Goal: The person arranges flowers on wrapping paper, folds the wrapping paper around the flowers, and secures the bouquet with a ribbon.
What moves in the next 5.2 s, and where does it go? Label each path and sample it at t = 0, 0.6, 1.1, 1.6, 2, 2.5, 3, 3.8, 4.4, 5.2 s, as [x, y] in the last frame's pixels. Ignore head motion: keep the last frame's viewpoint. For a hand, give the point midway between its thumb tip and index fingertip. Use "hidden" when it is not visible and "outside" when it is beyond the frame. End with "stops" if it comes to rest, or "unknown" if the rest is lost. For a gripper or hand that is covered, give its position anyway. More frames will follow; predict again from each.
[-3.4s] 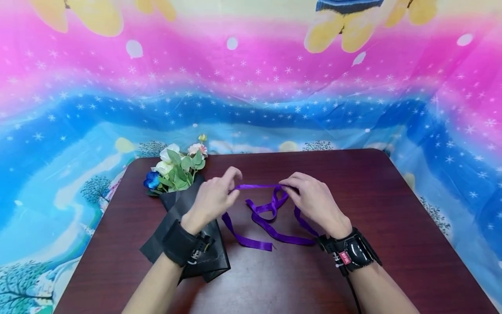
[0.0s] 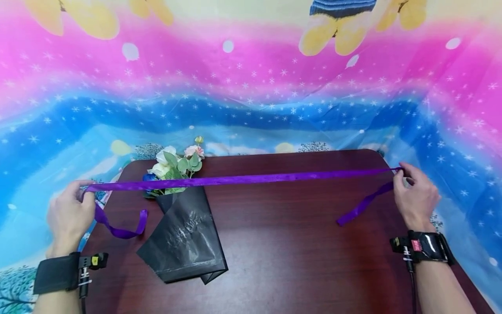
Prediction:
purple satin ribbon: [245, 179] [246, 178] [251, 196] [259, 203] [259, 209] [259, 215] [260, 218] stops
left hand: [88, 186] [87, 184] [110, 198] [109, 213] [111, 217] [112, 224] [117, 227] [131, 209] [153, 205] [151, 208]
right hand: [404, 164] [404, 173] [393, 198] [413, 201] [408, 208] [406, 208] [401, 206] [349, 185] [295, 183] [248, 192]

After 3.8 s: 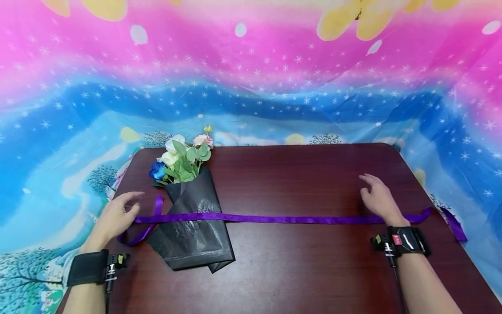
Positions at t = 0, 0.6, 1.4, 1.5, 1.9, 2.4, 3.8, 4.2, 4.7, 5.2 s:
flower bouquet in black wrapping paper: [192, 201] [192, 201] [192, 201] [192, 201] [191, 201] [192, 201] [191, 202] [188, 199] [182, 187] [177, 171]
left hand: [140, 199] [161, 195] [160, 198] [162, 198] [169, 194] [175, 196] [177, 202] [179, 195] [172, 185] [167, 174]
right hand: [363, 182] [306, 177] [257, 185] [251, 187] [234, 194] [216, 202] [208, 206] [207, 205] [205, 197] [203, 186]

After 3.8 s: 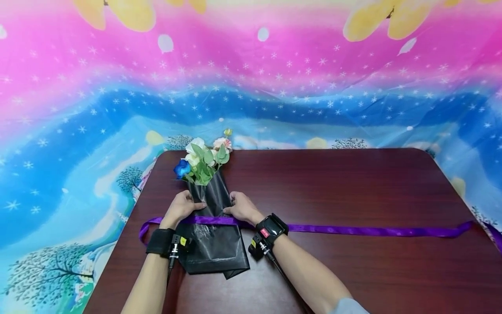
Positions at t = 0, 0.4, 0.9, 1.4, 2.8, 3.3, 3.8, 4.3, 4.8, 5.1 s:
flower bouquet in black wrapping paper: [210, 204] [208, 201] [202, 190] [198, 174] [220, 147] [236, 145] [252, 155] [270, 174] [279, 184] [282, 183]
left hand: [197, 205] [199, 198] [192, 188] [188, 177] [213, 153] [229, 153] [243, 157] [263, 171] [272, 176] [273, 175]
right hand: [227, 209] [226, 208] [224, 201] [223, 189] [248, 165] [265, 167] [278, 176] [294, 191] [301, 198] [302, 197]

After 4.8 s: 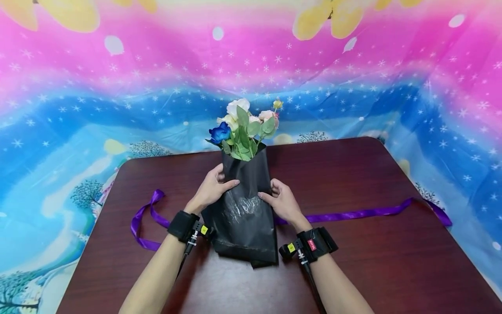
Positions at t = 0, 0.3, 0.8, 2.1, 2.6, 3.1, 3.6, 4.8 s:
flower bouquet in black wrapping paper: [246, 182] [248, 181] [254, 173] [259, 180] [261, 184] [260, 189] stops
left hand: [238, 175] [238, 174] [231, 173] [254, 190] [256, 192] [249, 191] [259, 202] [236, 205]
right hand: [266, 194] [267, 193] [266, 187] [271, 192] [274, 195] [271, 192] [270, 191] [287, 195]

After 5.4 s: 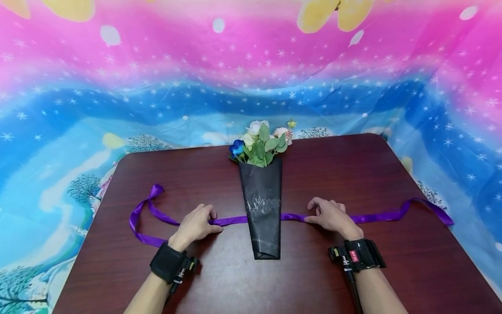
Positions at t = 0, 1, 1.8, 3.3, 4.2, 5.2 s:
purple satin ribbon: [285, 216] [285, 209] [285, 208] [285, 194] [283, 197] [282, 200]
left hand: [219, 225] [202, 208] [213, 189] [255, 177] [250, 178] [248, 180]
right hand: [308, 215] [319, 206] [313, 197] [293, 182] [301, 178] [310, 147]

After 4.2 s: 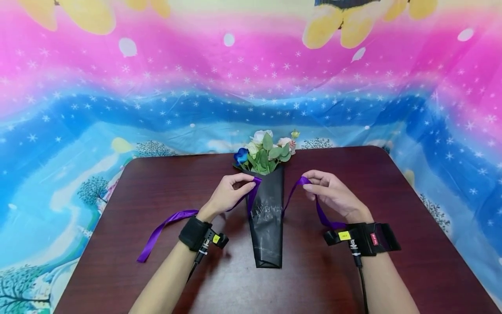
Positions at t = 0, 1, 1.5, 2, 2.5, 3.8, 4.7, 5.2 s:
purple satin ribbon: [287, 202] [286, 205] [285, 201] [278, 194] [261, 190] [253, 199] [252, 190] [246, 190]
left hand: [255, 183] [253, 185] [255, 185] [260, 183] [260, 181] [265, 186] [228, 182] [197, 181]
right hand: [305, 184] [314, 154] [301, 158] [279, 171] [267, 175] [262, 195] [269, 196] [270, 194]

